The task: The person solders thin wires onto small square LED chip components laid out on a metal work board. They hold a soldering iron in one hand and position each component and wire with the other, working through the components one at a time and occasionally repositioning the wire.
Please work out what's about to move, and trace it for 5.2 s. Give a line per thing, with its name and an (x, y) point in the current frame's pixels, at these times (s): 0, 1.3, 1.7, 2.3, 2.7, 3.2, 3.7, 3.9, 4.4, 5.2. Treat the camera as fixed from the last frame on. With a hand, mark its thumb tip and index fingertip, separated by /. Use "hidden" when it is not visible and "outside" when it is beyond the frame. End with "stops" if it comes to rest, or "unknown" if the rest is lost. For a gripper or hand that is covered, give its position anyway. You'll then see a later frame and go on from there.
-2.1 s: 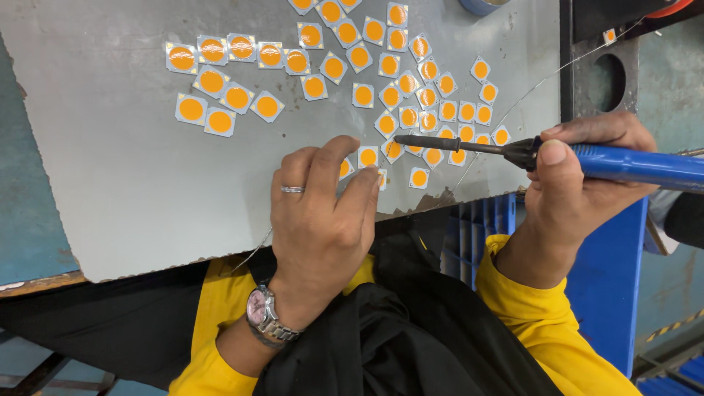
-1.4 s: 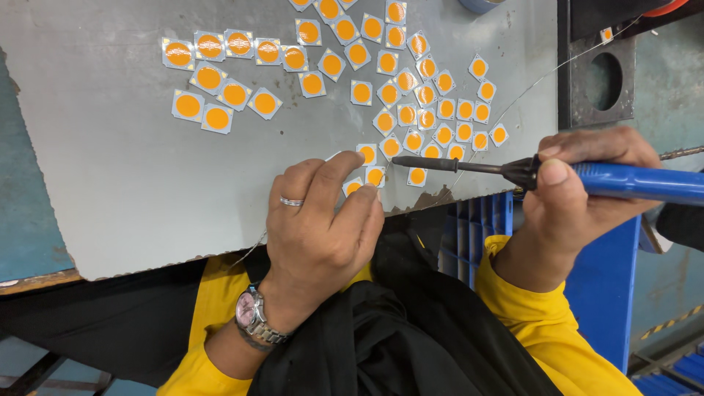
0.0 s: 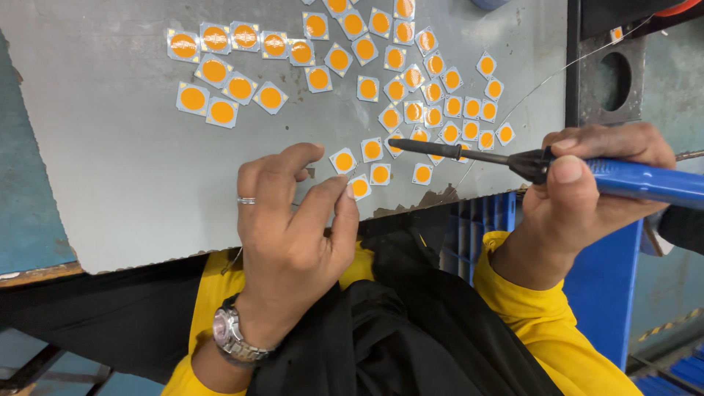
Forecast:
blue soldering iron: (572, 172) (575, 154) (573, 156) (574, 158) (565, 162) (561, 162) (562, 165) (564, 170) (556, 190) (568, 205)
thin solder wire: (239, 253) (357, 195) (357, 194) (357, 195) (357, 196) (357, 195) (358, 196) (358, 196) (359, 196) (366, 200)
left hand: (345, 194)/(343, 179) (351, 204)/(341, 203) (349, 202)/(341, 205) (348, 202)/(339, 206) (349, 202)/(340, 206) (350, 200)/(338, 206) (350, 200)/(339, 207) (351, 201)/(338, 207) (352, 201)/(339, 208) (362, 206)/(353, 200)
right hand: (565, 154)/(609, 145) (567, 136)/(610, 127) (543, 138)/(569, 135) (549, 141)/(583, 135) (535, 146)/(567, 139) (527, 144)/(556, 145) (530, 146)/(565, 143) (535, 153)/(580, 141) (515, 173)/(583, 157) (552, 190)/(618, 181)

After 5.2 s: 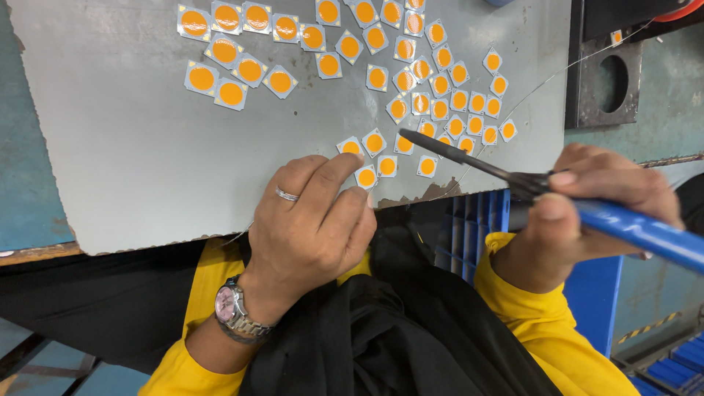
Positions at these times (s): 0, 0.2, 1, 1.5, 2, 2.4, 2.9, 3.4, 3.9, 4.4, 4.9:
blue soldering iron: (567, 201) (581, 196) (565, 211) (566, 206) (575, 204) (569, 203) (573, 200) (574, 200) (572, 200) (578, 197) (560, 198)
thin solder wire: (368, 191) (263, 236) (266, 238) (389, 177) (376, 200) (374, 199) stops
left hand: (365, 197)/(356, 191) (380, 199)/(376, 188) (380, 197)/(373, 189) (378, 193)/(372, 189) (366, 211)/(362, 200) (364, 212)/(354, 209) (362, 212)/(356, 200) stops
right hand: (552, 186)/(615, 179) (579, 181)/(629, 178) (540, 199)/(641, 189) (538, 194)/(605, 180) (569, 186)/(638, 182) (539, 187)/(614, 173) (554, 186)/(646, 177) (548, 185)/(620, 176) (545, 187)/(618, 178) (564, 183)/(608, 167) (526, 184)/(567, 169)

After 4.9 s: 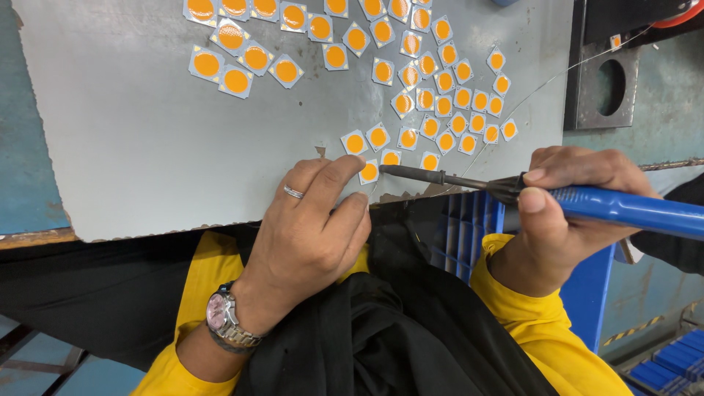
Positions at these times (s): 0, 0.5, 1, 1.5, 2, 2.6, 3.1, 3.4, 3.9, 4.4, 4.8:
blue soldering iron: (558, 198) (561, 190) (559, 194) (564, 194) (567, 190) (549, 208) (545, 204) (543, 212) (563, 184) (502, 151) (491, 151)
thin solder wire: (372, 192) (364, 187) (365, 185) (352, 188) (353, 195) (357, 198) (357, 198) (357, 197) (287, 193) (201, 188) (195, 173)
left hand: (361, 208)/(356, 196) (357, 204)/(352, 197) (357, 205)/(352, 196) (340, 203)/(338, 192) (342, 207)/(338, 200) (342, 220)/(333, 217) (345, 220)/(332, 219) (343, 218)/(331, 219) (319, 126)/(308, 123) (275, 11)/(271, 26) outside/(212, 32)
right hand: (525, 183)/(565, 170) (540, 177)/(581, 167) (530, 181)/(572, 170) (545, 183)/(580, 168) (557, 177)/(610, 164) (524, 201)/(630, 175) (513, 197)/(610, 166) (504, 202)/(569, 175) (553, 171)/(584, 159) (486, 202)/(508, 183) (413, 203)/(463, 196)

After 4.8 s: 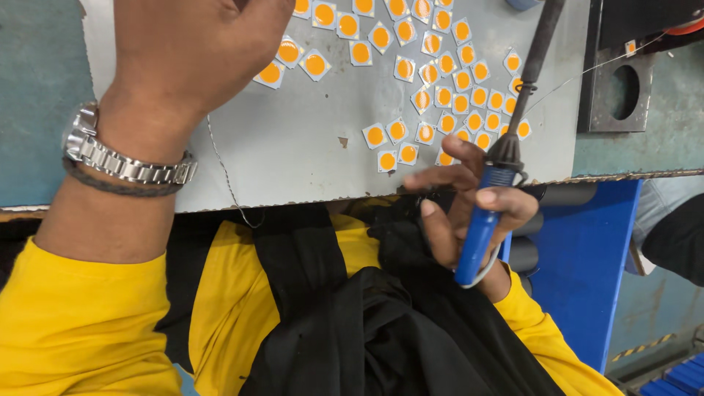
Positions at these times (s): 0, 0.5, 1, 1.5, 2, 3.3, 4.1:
blue soldering iron: (507, 148) (530, 150) (581, 161) (582, 191) (563, 190) (554, 165) (529, 171)
thin solder wire: (220, 162) (221, 149) (211, 116) (225, 226) (228, 225) (242, 210) (242, 180)
left hand: outside/(243, 28) (299, 23)/(294, 29) outside (345, 175)/(330, 166) (350, 173)/(324, 163) (344, 160)/(312, 153) (332, 84)/(323, 70)
right hand: (427, 199)/(479, 191) (464, 201)/(515, 198) (618, 204)/(610, 159) (612, 178)/(615, 177) (569, 178)/(577, 176) (553, 147)/(568, 141) (519, 162)/(531, 155)

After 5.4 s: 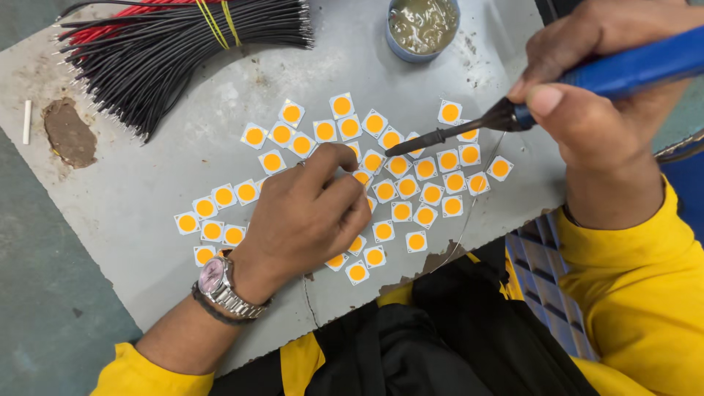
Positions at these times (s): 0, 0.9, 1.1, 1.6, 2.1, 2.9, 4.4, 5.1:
blue soldering iron: (550, 97) (530, 98) (547, 87) (535, 90) (547, 87) (518, 95) (521, 114) (512, 100)
thin solder wire: (307, 294) (303, 293) (301, 292) (293, 287) (293, 286) (293, 285) (300, 298) (297, 297)
left hand: (361, 198)/(349, 197) (359, 196)/(350, 196) (348, 190)/(335, 193) (335, 189)/(323, 192) (331, 186)/(319, 189) (334, 188)/(325, 190) (339, 213)/(328, 211) (324, 200)/(317, 200)
right hand: (536, 91)/(542, 88) (503, 105)/(500, 97) (516, 91)/(512, 85) (509, 94)/(507, 84) (532, 88)/(525, 82) (471, 104)/(474, 93) (480, 126)/(473, 112) (476, 107)/(477, 91)

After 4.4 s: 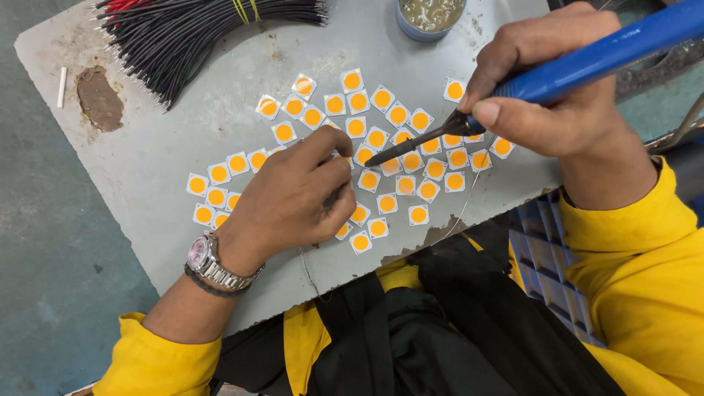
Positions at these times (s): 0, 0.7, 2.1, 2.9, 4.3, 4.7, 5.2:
blue soldering iron: (523, 90) (515, 78) (515, 92) (510, 100) (539, 78) (548, 73) (558, 76)
thin solder wire: (306, 267) (302, 265) (303, 287) (302, 285) (307, 290) (313, 288) (314, 287)
left hand: (346, 188)/(335, 186) (332, 175)/(325, 174) (364, 188)/(354, 188) (351, 195)/(344, 195) (375, 195)/(368, 190) (389, 188)/(379, 185) (387, 193)/(377, 188)
right hand: (482, 101)/(477, 90) (480, 84)/(482, 70) (489, 96)/(492, 86) (479, 112)/(480, 94) (541, 79)/(540, 72) (544, 78)/(539, 71) (569, 71)/(557, 69)

